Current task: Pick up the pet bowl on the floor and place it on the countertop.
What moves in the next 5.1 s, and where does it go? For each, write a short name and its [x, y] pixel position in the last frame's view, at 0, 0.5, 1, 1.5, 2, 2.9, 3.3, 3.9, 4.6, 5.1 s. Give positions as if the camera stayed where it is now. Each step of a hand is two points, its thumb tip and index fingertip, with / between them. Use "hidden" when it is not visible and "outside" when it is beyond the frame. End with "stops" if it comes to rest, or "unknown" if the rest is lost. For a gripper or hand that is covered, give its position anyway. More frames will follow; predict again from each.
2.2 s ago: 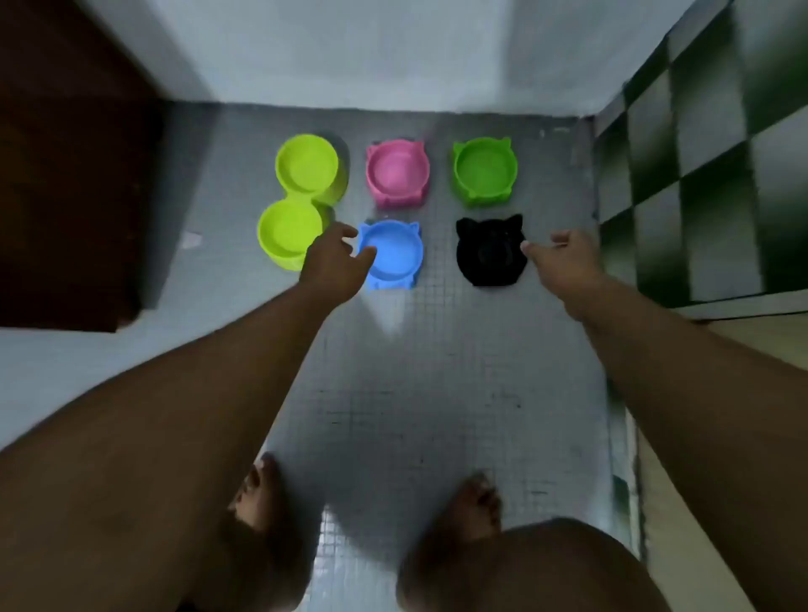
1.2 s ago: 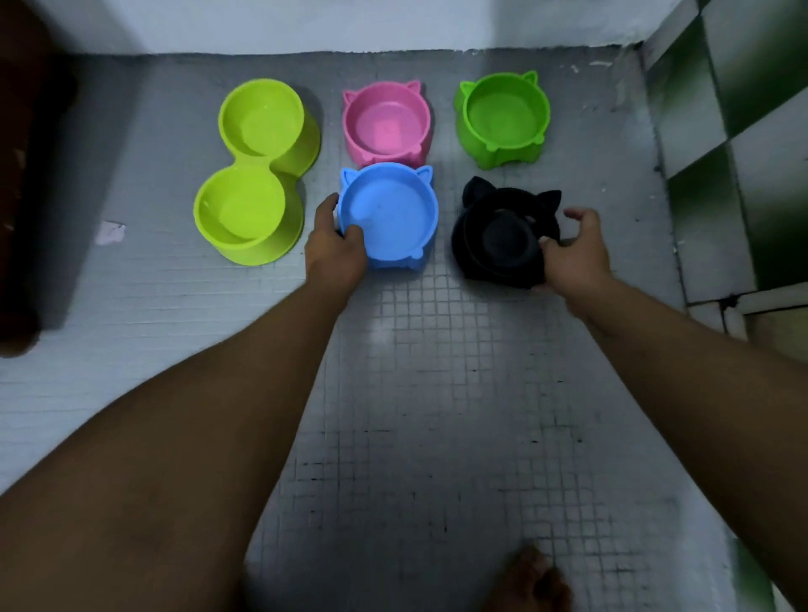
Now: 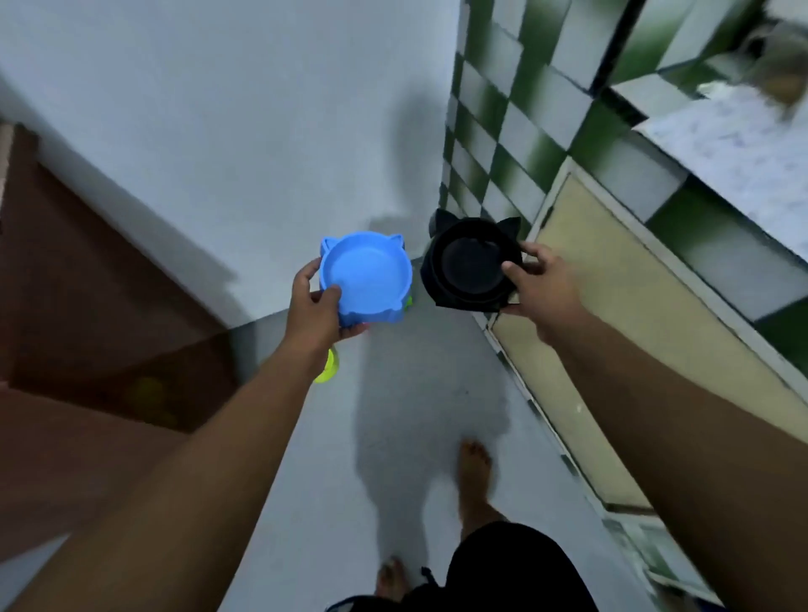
blue cat-ear pet bowl: [366, 275] [584, 410] outside outside outside outside outside outside hidden hidden
black cat-ear pet bowl: [471, 262] [732, 454] outside hidden hidden outside outside hidden hidden hidden
left hand: [339, 291]/[327, 264] [534, 405]/[526, 365] outside outside outside outside outside outside outside outside
right hand: [507, 262]/[516, 247] [802, 486]/outside outside unknown

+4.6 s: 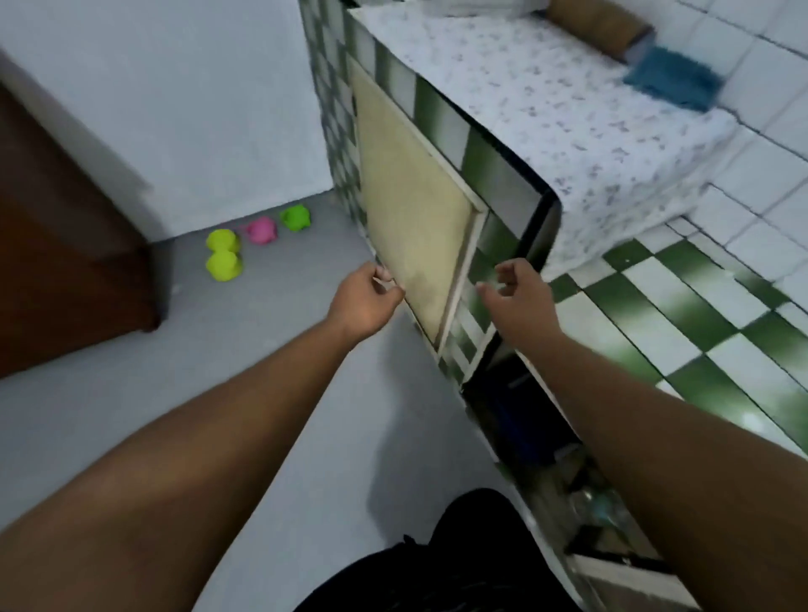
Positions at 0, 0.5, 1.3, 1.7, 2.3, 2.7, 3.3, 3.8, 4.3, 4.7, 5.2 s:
pink cat-ear pet bowl: [260, 230] [260, 230] [260, 230] [260, 230] [260, 230] [266, 228] [259, 215] [214, 133] [201, 89] [236, 103] [310, 165]
green cat-ear pet bowl: [295, 217] [295, 217] [295, 217] [295, 217] [295, 217] [293, 219] [292, 211] [263, 118] [266, 76] [311, 97] [379, 179]
left hand: [402, 286]/[389, 283] [237, 220]/[225, 222] [211, 149]/[197, 151] [243, 192]/[229, 194] [260, 231]/[251, 237] [261, 231]/[254, 232] [252, 222]/[245, 214] [201, 140]/[192, 127] [180, 95]/[174, 79] [213, 102]/[206, 86] [273, 161]/[282, 140]
right hand: [478, 283]/[493, 275] [309, 187]/[321, 179] [264, 122]/[281, 117] [289, 179]/[304, 174] [299, 223]/[311, 212] [293, 222]/[303, 216] [298, 207]/[300, 203] [275, 112]/[274, 103] [283, 73]/[284, 60] [329, 94]/[335, 82] [399, 189]/[412, 172]

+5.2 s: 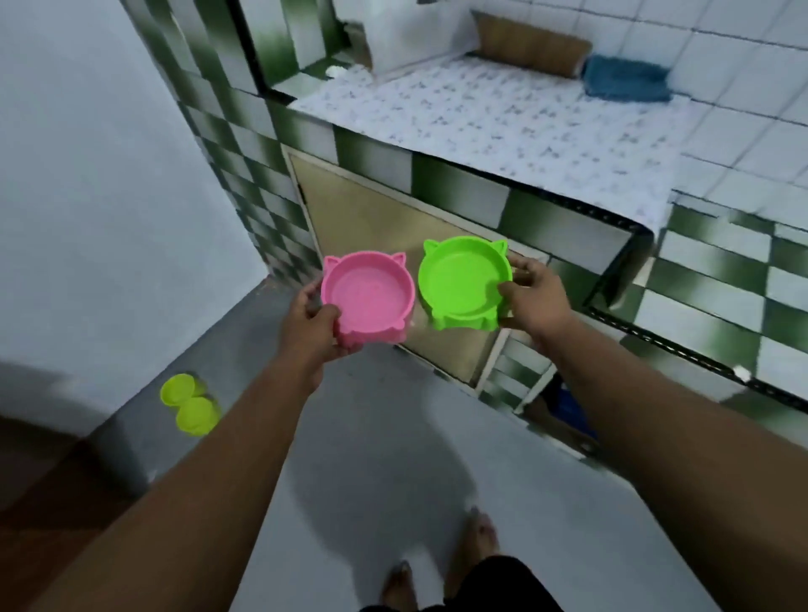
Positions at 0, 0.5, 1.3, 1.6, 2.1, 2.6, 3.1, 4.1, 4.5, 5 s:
pink cat-ear pet bowl: [367, 295] [726, 365] outside outside outside outside outside outside hidden hidden
green cat-ear pet bowl: [465, 281] outside outside outside outside outside outside outside hidden hidden
left hand: [337, 314]/[325, 283] [620, 356]/[612, 325] outside outside outside outside outside [623, 340]/[584, 328] [393, 383]/[374, 383] [226, 358]/[216, 369]
right hand: [502, 286]/[500, 262] outside outside outside outside outside outside [685, 334]/[679, 306] [459, 333]/[453, 309] [264, 286]/[260, 275]

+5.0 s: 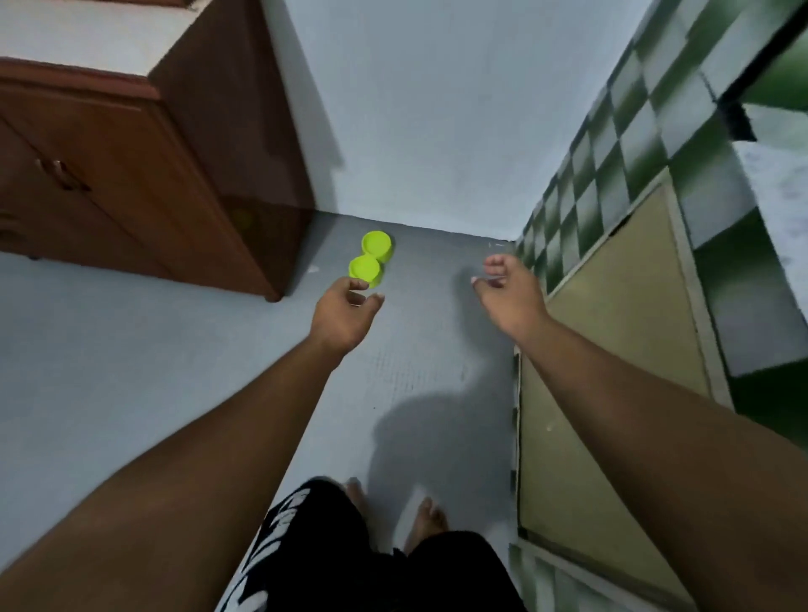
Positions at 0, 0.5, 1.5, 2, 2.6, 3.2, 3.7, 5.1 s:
lime double pet bowl: [371, 257] [371, 257] [371, 259] [371, 256] [377, 200] [403, 125] [412, 120] outside
left hand: [381, 295]/[368, 292] [362, 217]/[353, 221] [362, 275]/[345, 283] [362, 265]/[352, 274] [352, 221]/[346, 220] [348, 111]/[349, 110] [341, 107]/[346, 103] [467, 586]/[478, 567]
right hand: [473, 279]/[483, 267] [420, 193]/[426, 189] [379, 236]/[387, 229] [379, 237]/[387, 231] [397, 173]/[402, 175] [458, 107]/[465, 131] [485, 101]/[488, 120] outside

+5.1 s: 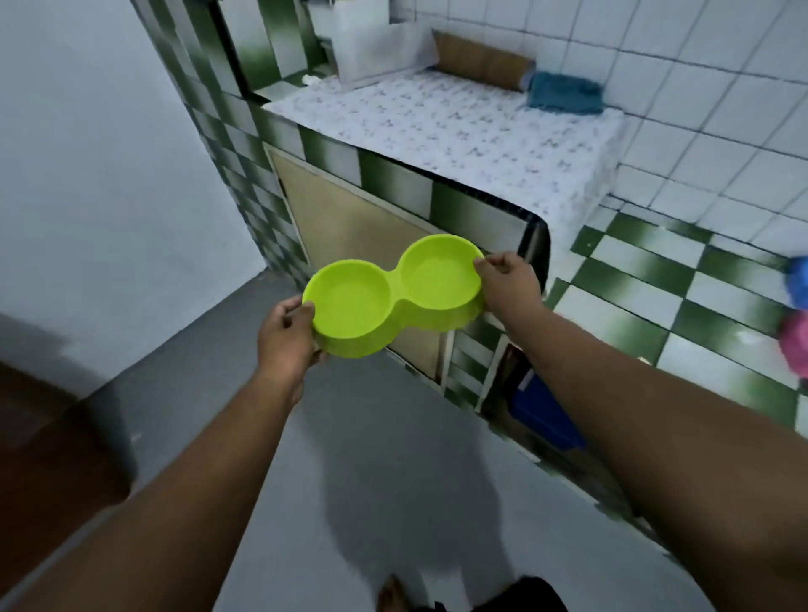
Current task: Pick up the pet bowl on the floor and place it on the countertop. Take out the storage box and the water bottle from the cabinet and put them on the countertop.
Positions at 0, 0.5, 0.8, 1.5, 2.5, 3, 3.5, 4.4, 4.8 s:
lime double pet bowl: [395, 293] [636, 336] [704, 333] [734, 290] stops
left hand: [305, 302]/[308, 298] [571, 348]/[562, 337] [656, 351]/[634, 339] [724, 320]/[713, 311] [754, 327]/[725, 305] [751, 315]/[714, 286] [715, 413]/[695, 373] [539, 411]/[533, 388] [534, 396]/[529, 373]
right hand: [477, 256]/[479, 264] [776, 318]/[764, 315] outside [800, 261]/outside [768, 259]/[792, 244] outside [791, 419]/outside [579, 433]/[605, 422] [566, 420]/[593, 411]

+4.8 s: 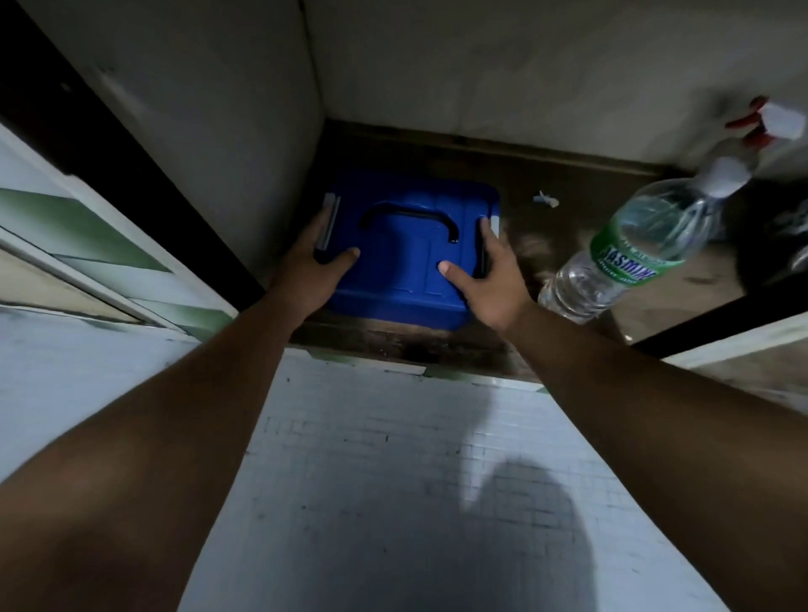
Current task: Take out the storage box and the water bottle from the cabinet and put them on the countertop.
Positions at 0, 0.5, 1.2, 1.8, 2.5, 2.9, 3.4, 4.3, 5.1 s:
blue storage box with black handle: [407, 249] [417, 267] hidden hidden hidden hidden hidden outside outside
left hand: [355, 247]/[327, 200] [364, 268]/[339, 220] unknown
right hand: [439, 265]/[484, 221] [447, 284]/[490, 240] unknown

